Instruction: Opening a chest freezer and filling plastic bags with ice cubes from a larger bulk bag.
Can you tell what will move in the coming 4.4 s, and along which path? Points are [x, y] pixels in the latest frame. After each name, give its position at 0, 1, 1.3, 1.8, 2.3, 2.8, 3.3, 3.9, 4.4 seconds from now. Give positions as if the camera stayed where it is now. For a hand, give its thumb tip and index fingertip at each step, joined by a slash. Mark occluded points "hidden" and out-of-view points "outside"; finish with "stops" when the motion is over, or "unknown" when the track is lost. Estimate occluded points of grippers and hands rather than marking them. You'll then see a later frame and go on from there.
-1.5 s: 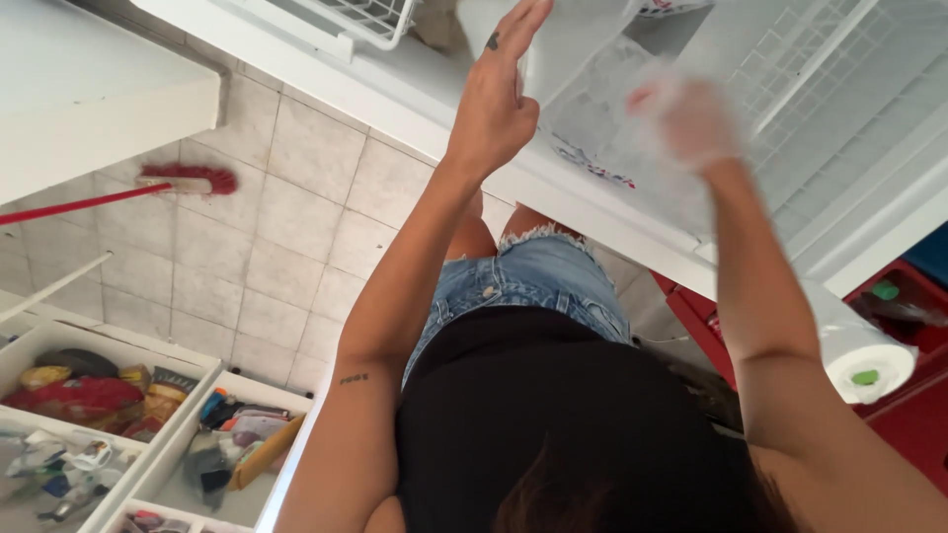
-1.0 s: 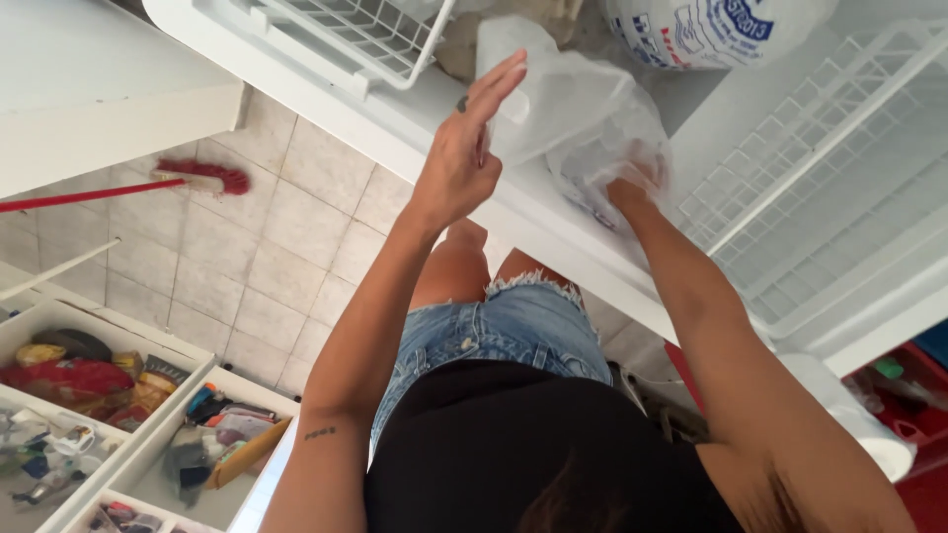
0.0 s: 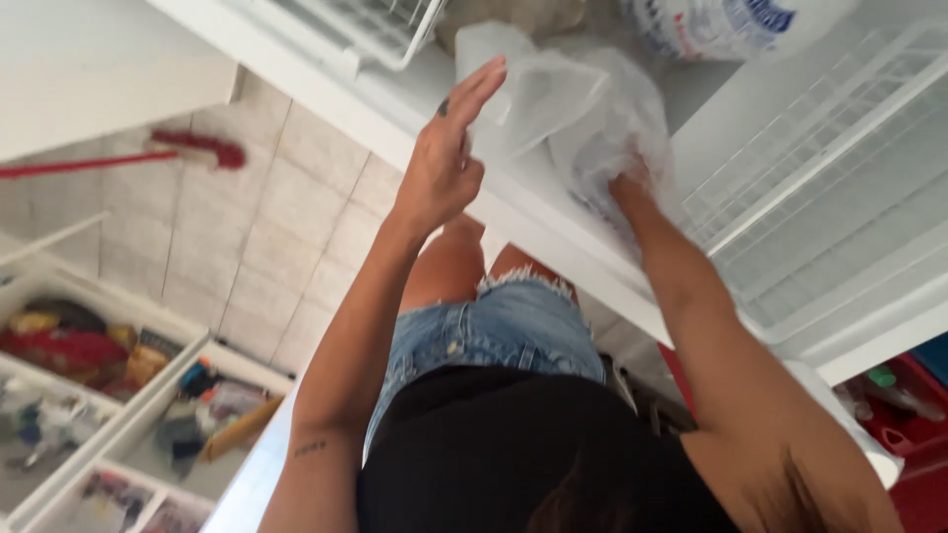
small clear plastic bag of ice: [521, 89] [546, 109] [554, 135] [561, 157] [517, 111] [525, 103] [523, 98] [530, 130] [478, 184]
handful of ice cubes: hidden [648, 167] [604, 165] hidden hidden hidden hidden hidden hidden
left hand: [457, 161]/[505, 71] [473, 158]/[532, 79] [498, 167]/[557, 109] [513, 189]/[567, 108] [463, 163]/[507, 70] [469, 161]/[509, 63] [462, 162]/[499, 65] [468, 177]/[510, 91] [462, 226]/[482, 136]
right hand: [611, 156]/[636, 132] [652, 204]/[661, 163] [622, 170]/[632, 143] [647, 151]/[653, 145] [579, 179]/[618, 147] [604, 177]/[624, 161] [574, 176]/[593, 166] [629, 223]/[640, 185] [609, 207]/[595, 146]

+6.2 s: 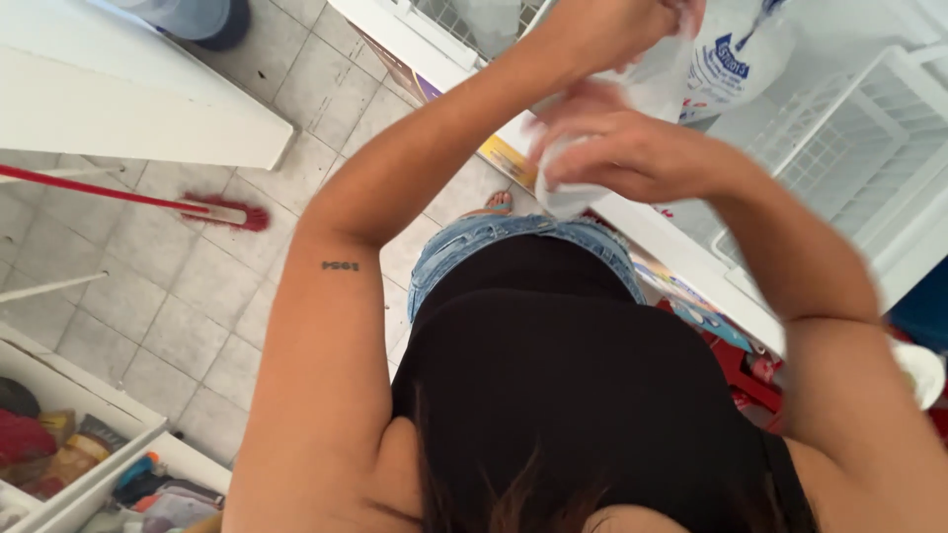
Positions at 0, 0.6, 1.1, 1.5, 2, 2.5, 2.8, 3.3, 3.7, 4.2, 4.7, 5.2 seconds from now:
small clear plastic bag of ice: [600, 133] [577, 86] [567, 151] [554, 113] [602, 90] [625, 97] [591, 105] [564, 138] [560, 137] [563, 151] [566, 148] [562, 104]
left hand: [669, 18]/[679, 43] [599, 130]/[602, 127] [582, 141]/[575, 88] [577, 132]/[578, 139] [626, 101]/[661, 26] [618, 57]/[615, 67] [590, 59]/[582, 82] [580, 102]/[570, 103] [565, 94]/[552, 97] [577, 158]/[575, 131] [588, 128]/[580, 128] [565, 32]/[560, 47]
right hand: [577, 171]/[562, 190] [607, 140]/[607, 140] [584, 113]/[570, 117] [578, 131]/[592, 121] [641, 88]/[659, 117] [668, 121]/[688, 156] [628, 94]/[622, 122] [557, 119]/[563, 114] [566, 123]/[568, 108] [565, 150]/[578, 137] [586, 137]/[604, 161] [639, 136]/[637, 161]

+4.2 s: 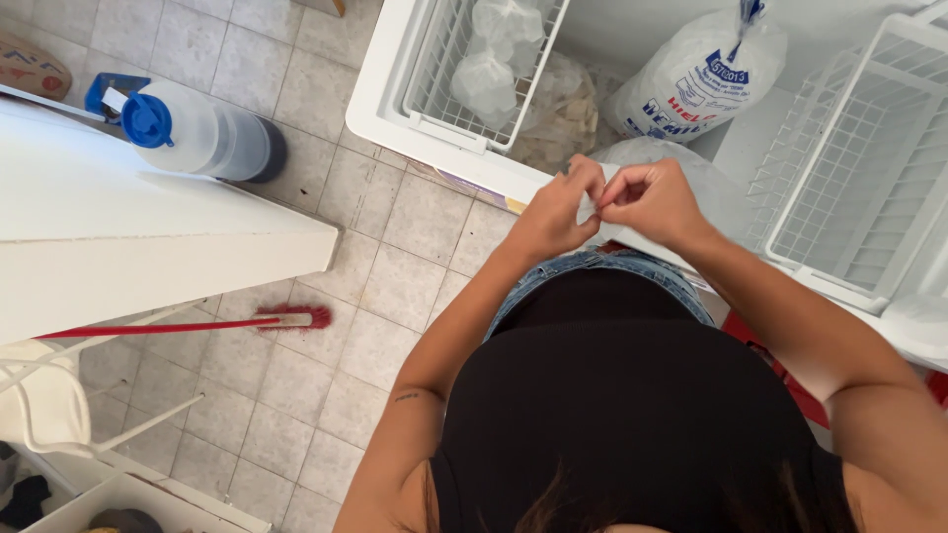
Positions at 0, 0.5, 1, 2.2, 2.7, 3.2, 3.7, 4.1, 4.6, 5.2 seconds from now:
small clear plastic bag of ice: [590, 215] [592, 213] [579, 178] [475, 112] [478, 105] stops
roll of plastic bags with green core: [921, 326] [921, 326] [921, 326] [921, 326] [921, 326] [921, 326] outside outside outside outside
left hand: [604, 219]/[596, 198] [608, 192]/[600, 194] [565, 122]/[564, 134] [485, 122]/[445, 76] [485, 101]/[459, 73] [534, 139]/[540, 128] [920, 323]/outside [935, 336]/outside [917, 306]/[936, 313] [815, 207]/[836, 214]
right hand: [592, 214]/[600, 201] [608, 202]/[631, 219] [658, 190]/[663, 211] [743, 249]/[742, 267] [743, 287]/[749, 295] [911, 369]/[940, 398] outside outside outside outside

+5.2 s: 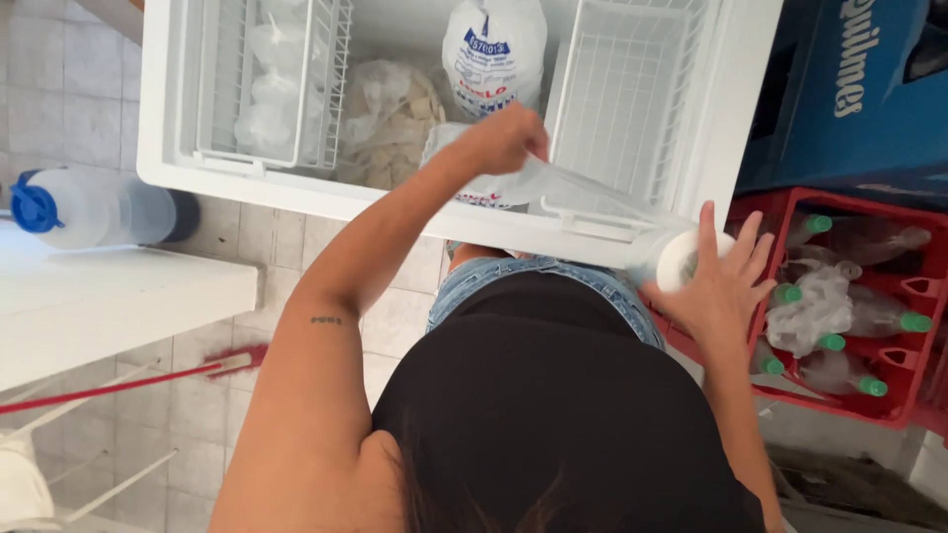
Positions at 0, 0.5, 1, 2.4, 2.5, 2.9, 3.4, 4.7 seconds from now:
roll of plastic bags with green core: [670, 258] [667, 268] [698, 274] [721, 268] stops
empty clear plastic bag: [585, 190] [574, 190] [415, 124] [508, 224] [510, 219] [455, 40] [385, 93] [400, 133]
left hand: [529, 158]/[545, 161] [559, 150]/[551, 154] [346, 130]/[342, 117] [492, 227]/[481, 196] [475, 221]/[471, 207] [392, 52]/[389, 43] [332, 142]/[364, 107] [441, 175]/[410, 159]
right hand: [641, 291]/[701, 209] [637, 306]/[696, 214] [669, 306]/[751, 249] [541, 222]/[528, 225] [560, 227]/[549, 229] [517, 104]/[505, 89] [419, 151]/[418, 109] [469, 169]/[475, 169]

